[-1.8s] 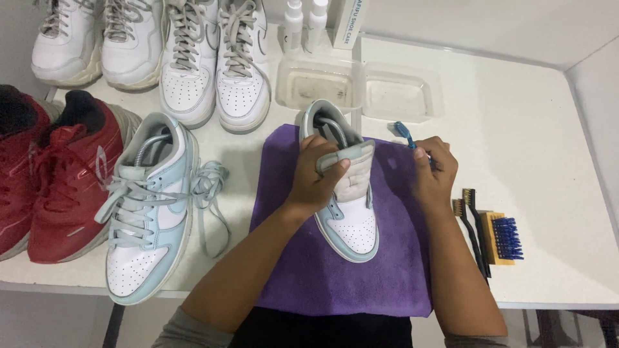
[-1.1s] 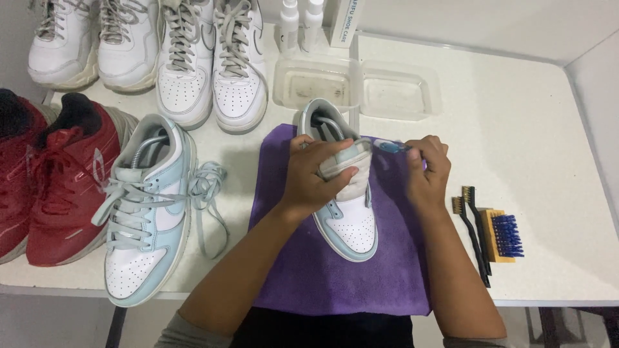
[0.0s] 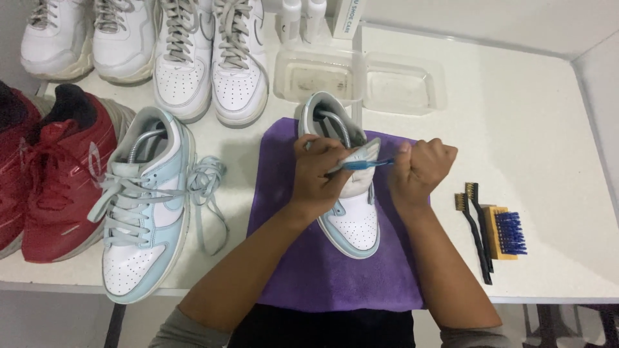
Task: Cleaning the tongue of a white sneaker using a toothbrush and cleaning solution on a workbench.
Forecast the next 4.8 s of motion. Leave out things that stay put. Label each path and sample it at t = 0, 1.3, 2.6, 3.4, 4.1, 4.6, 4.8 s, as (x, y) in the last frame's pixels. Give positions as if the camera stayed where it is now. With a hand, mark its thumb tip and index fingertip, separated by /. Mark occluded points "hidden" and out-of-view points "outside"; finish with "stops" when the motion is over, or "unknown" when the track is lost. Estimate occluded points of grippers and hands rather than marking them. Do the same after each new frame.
blue toothbrush: (379, 163) (394, 157) (390, 152) (386, 157) stops
left hand: (358, 161)/(359, 153) (356, 165)/(365, 157) (357, 157)/(359, 150) (351, 157)/(355, 147) (341, 154)/(353, 152) stops
right hand: (413, 142)/(408, 167) (420, 136)/(415, 164) (393, 155)/(400, 148) (389, 156)/(398, 153) stops

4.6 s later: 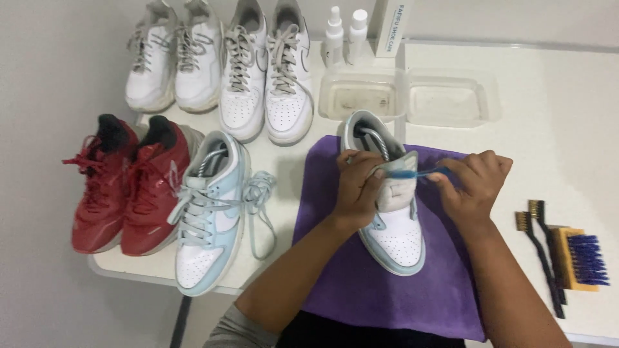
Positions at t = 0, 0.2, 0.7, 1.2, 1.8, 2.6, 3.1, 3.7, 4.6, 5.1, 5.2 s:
blue toothbrush: (424, 174) (424, 173) (411, 180) (432, 166) (423, 171) (430, 164) (413, 177) (414, 178) (436, 164) (430, 167) (410, 177)
right hand: (429, 173)/(439, 166) (431, 173)/(442, 165) (419, 176)/(431, 170) (434, 170)/(446, 162) (429, 170)/(439, 164) (429, 167)/(440, 162) (418, 177)/(430, 167) (422, 175)/(437, 164) (434, 167)/(448, 159) (434, 167)/(446, 158) (417, 174)/(431, 164)

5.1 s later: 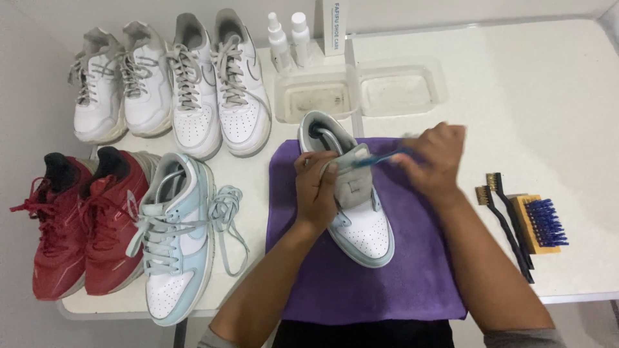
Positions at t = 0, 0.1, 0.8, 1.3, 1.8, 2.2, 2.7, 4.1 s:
blue toothbrush: (385, 158) (367, 171) (382, 155) (377, 162) (386, 160) (366, 174) (377, 163) (368, 171)
right hand: (387, 158)/(400, 147) (372, 167)/(386, 155) (387, 152)/(401, 143) (377, 164)/(394, 152) (386, 160)/(401, 150) (374, 168)/(391, 154) (380, 164)/(395, 151) (373, 169)/(393, 153)

